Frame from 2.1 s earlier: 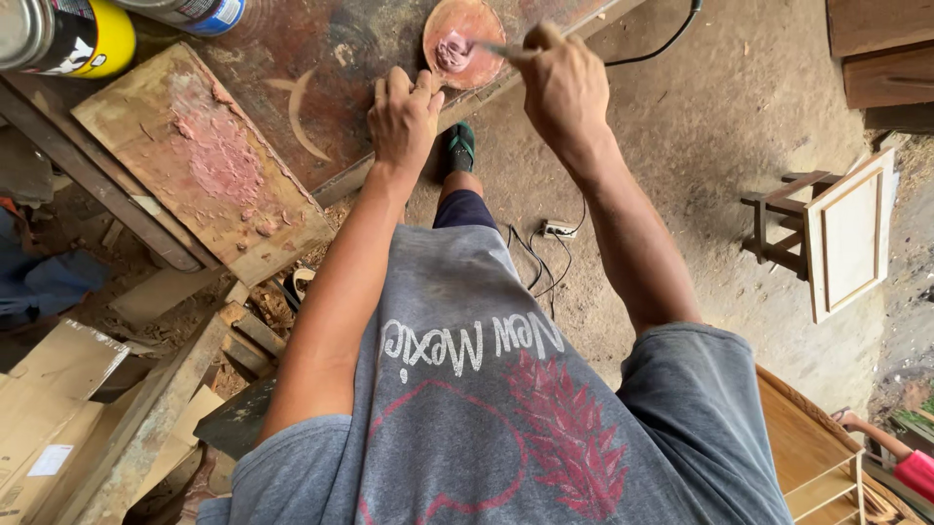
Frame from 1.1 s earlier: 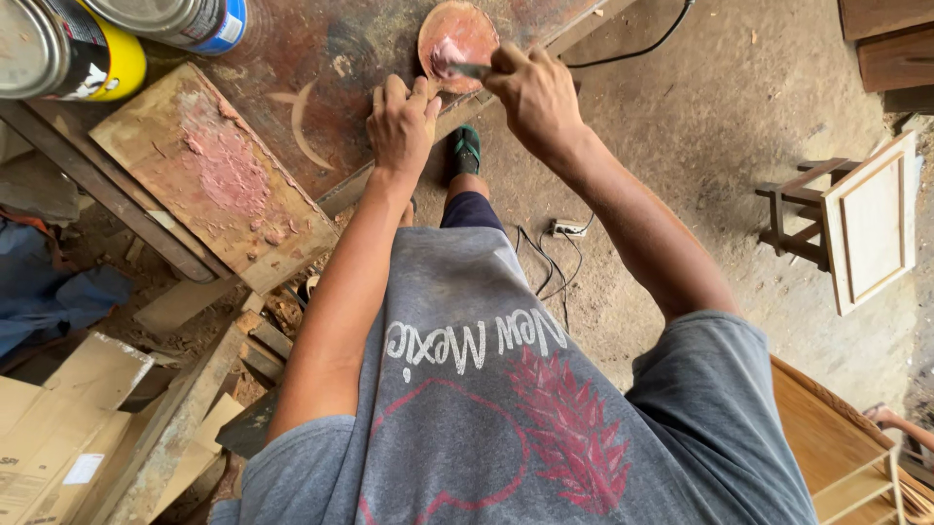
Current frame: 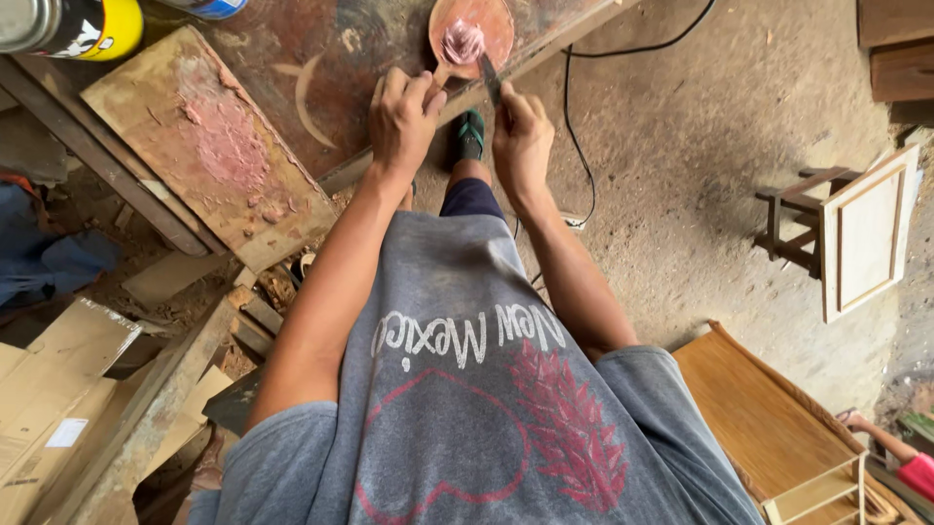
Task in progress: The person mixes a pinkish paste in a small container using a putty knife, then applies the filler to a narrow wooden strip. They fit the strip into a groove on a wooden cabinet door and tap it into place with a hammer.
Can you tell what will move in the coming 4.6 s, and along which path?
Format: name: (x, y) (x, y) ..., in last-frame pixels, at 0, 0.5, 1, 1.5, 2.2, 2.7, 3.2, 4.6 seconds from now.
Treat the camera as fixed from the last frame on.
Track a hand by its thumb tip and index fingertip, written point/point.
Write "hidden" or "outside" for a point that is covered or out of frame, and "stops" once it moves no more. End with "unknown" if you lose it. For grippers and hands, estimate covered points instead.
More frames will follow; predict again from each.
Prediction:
putty knife: (493, 83) (478, 103) (491, 68) (500, 55) (502, 62) (494, 59) (532, 87) (545, 120)
round wooden mixing paddle with pink paste: (470, 34) (469, 46) (469, 44) (472, 39) (473, 46) (465, 39) (490, 44) (497, 56)
left hand: (440, 105)/(428, 82) (441, 108)/(426, 86) (441, 106)/(427, 93) (441, 102)/(426, 91) (442, 106)/(428, 92) (439, 104)/(425, 91) (453, 104)/(443, 86) (465, 106)/(452, 94)
right hand: (503, 109)/(503, 93) (491, 110)/(489, 91) (524, 58)/(507, 55) (529, 62)/(510, 57) (521, 84)/(507, 67) (536, 92)/(508, 56) (536, 112)/(541, 96) (549, 138)/(557, 121)

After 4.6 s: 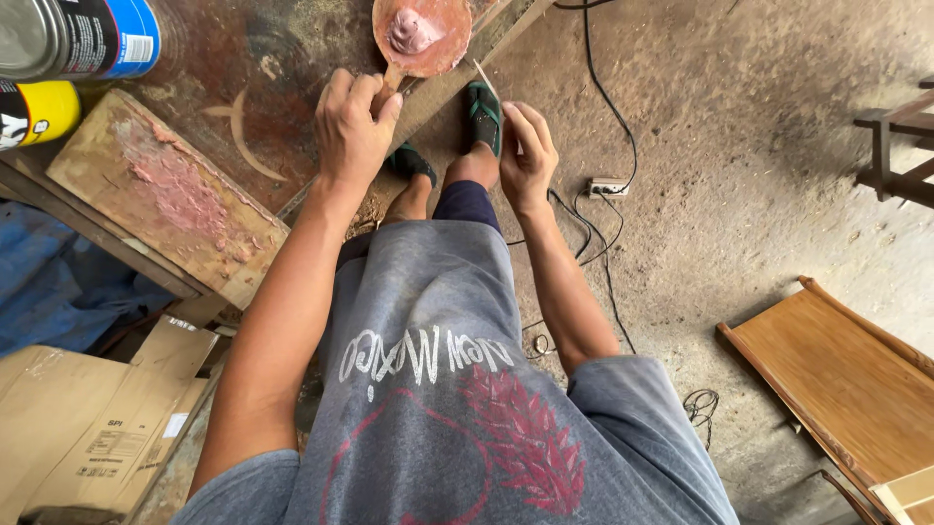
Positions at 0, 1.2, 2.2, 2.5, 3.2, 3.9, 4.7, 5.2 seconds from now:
putty knife: (492, 92) (490, 88) (656, 275) (685, 337) (716, 329) (708, 366) (878, 369) outside
round wooden mixing paddle with pink paste: (422, 31) (420, 35) (444, 14) (461, 265) stops
yellow angle grinder: hidden hidden outside outside (276, 79) hidden hidden hidden
left hand: (399, 96)/(379, 87) (404, 91)/(383, 85) (360, 62)/(337, 33) outside outside (460, 44)/(433, 47) (567, 208)/(551, 197) (617, 115)/(606, 118)
right hand: (504, 111)/(504, 92) (511, 97)/(507, 79) (652, 268)/(652, 273) (673, 324)/(673, 328) (709, 327)/(710, 328) (707, 358)/(699, 360) (864, 362)/(845, 366) outside

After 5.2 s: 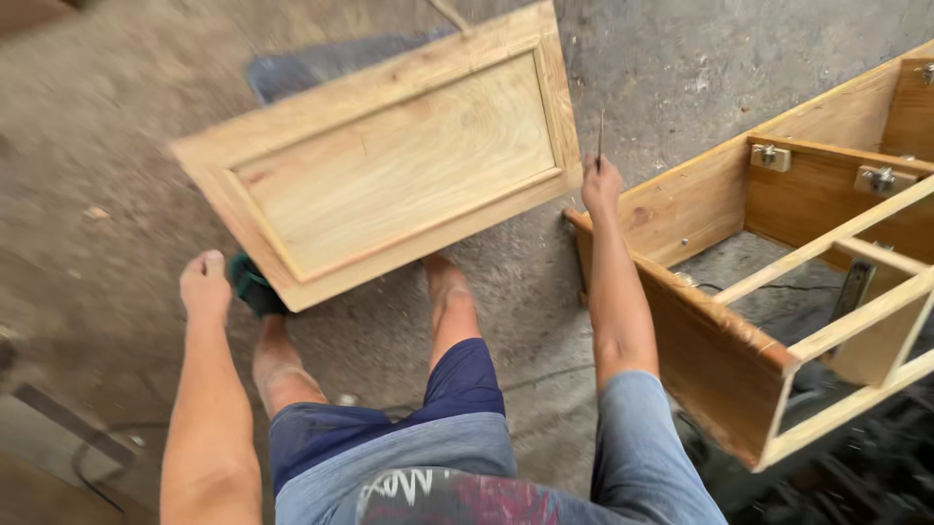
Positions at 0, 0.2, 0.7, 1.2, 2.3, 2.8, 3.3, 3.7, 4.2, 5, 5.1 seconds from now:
putty knife: (600, 149) (602, 99) (588, 68) outside outside hidden outside outside hidden hidden hidden
wooden cabinet door: (391, 163) (390, 158) (376, 203) (292, 221) outside outside outside outside outside outside outside
narrow wooden strip: (263, 225) (254, 216) (244, 293) (211, 406) outside outside outside outside outside outside outside
left hand: (217, 252)/(216, 251) (226, 222)/(235, 216) (224, 306)/(228, 295) (193, 415)/(191, 394) outside outside outside outside (103, 325)/outside (131, 316)/(48, 325) (130, 320)/(43, 327)
right hand: (589, 152)/(585, 160) (595, 111)/(594, 116) (572, 84)/(569, 78) (416, 3)/outside outside unknown

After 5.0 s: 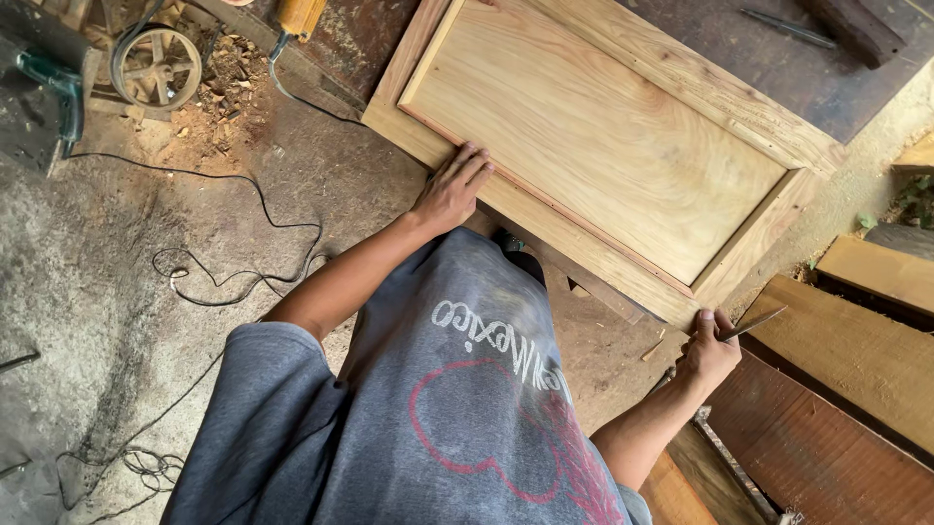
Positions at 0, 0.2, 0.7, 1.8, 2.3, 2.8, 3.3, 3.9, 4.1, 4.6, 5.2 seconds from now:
putty knife: (744, 327) (746, 332) (742, 318) (730, 314) (559, 187) (474, 161) (482, 139) (321, 265) (323, 208) (335, 31) outside
wooden cabinet door: (598, 143) (606, 146) (592, 119) (620, 160) stops
narrow wooden strip: (430, 52) (438, 53) (448, 27) (429, 51) outside (419, 20) (308, 11) (349, 140) (322, 135) (200, 23) outside
left hand: (470, 192)/(488, 164) (469, 191)/(488, 162) (486, 184)/(501, 146) (572, 70)/(576, 37) (417, 23)/(404, 4) (431, 14)/outside outside/(326, 6) (338, 137)/(369, 147) (312, 123)/(341, 137) (208, 26)/(228, 42) outside
right hand: (706, 314)/(714, 312) (707, 308)/(713, 308) (707, 303)/(716, 304) (713, 304)/(729, 308) (541, 195)/(562, 183) (472, 155)/(476, 160) (457, 131)/(468, 119) (330, 230)/(306, 199) (335, 173)/(312, 150) (330, 61)/(342, 45) outside

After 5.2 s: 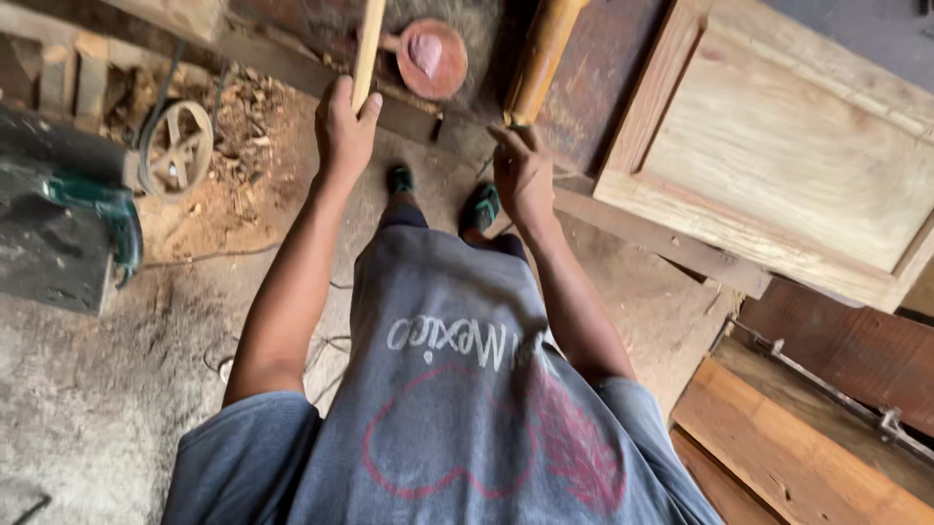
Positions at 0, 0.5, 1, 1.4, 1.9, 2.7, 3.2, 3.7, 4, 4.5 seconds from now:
putty knife: (504, 134) (473, 92) (466, 92) (461, 90) (457, 91) (519, 85) (527, 74) (554, 87) (563, 84) (532, 109)
narrow wooden strip: (368, 51) (410, 19) (400, 13) (391, 8) outside (426, 110) (439, 124) (448, 132) (446, 136) (457, 134)
left hand: (378, 90)/(359, 88) (405, 50)/(388, 41) (400, 42)/(384, 33) (398, 43)/(381, 37) (401, 33)/(382, 26) (410, 99)/(443, 77) (424, 110)/(463, 94) (430, 119)/(467, 98) (432, 125)/(468, 103) (441, 124)/(473, 100)
right hand: (503, 144)/(493, 121) (484, 119)/(478, 102) (476, 116)/(471, 96) (471, 115)/(463, 94) (477, 118)/(471, 92) (530, 116)/(533, 93) (531, 114)/(537, 88) (560, 128)/(562, 97) (568, 125)/(573, 91) (553, 143)/(553, 114)

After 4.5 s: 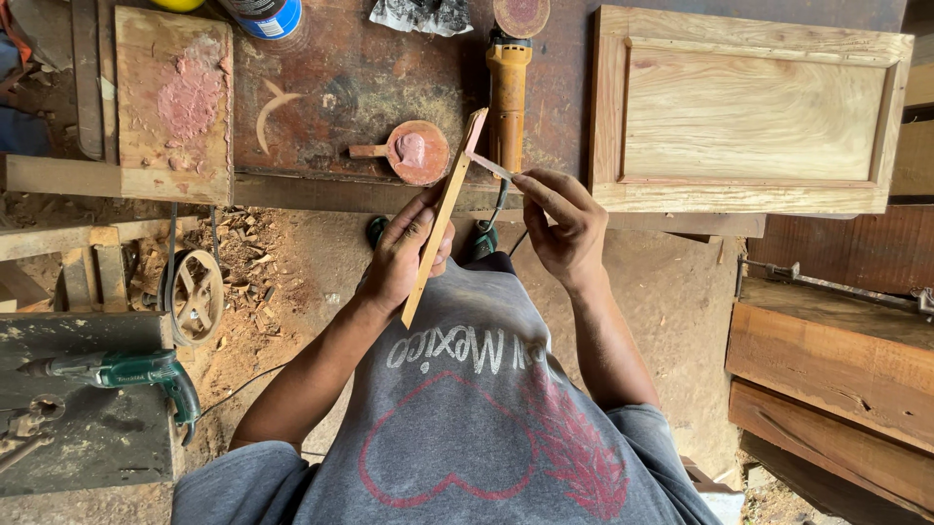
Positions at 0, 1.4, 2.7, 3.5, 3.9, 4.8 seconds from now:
putty knife: (501, 171) (540, 148) (481, 165) (474, 178) (492, 155) (443, 172)
narrow wooden strip: (445, 216) (451, 192) (441, 205) (441, 202) (444, 204) (367, 147)
left hand: (429, 212)/(447, 180) (450, 207)/(436, 164) (422, 202)/(441, 173) (422, 198)/(445, 176) (426, 201)/(450, 176) (350, 130)/(349, 111)
right hand: (530, 189)/(520, 169) (557, 176)/(552, 156) (500, 193)/(494, 182) (497, 215)/(486, 191) (525, 195)/(511, 169) (467, 194)/(451, 175)

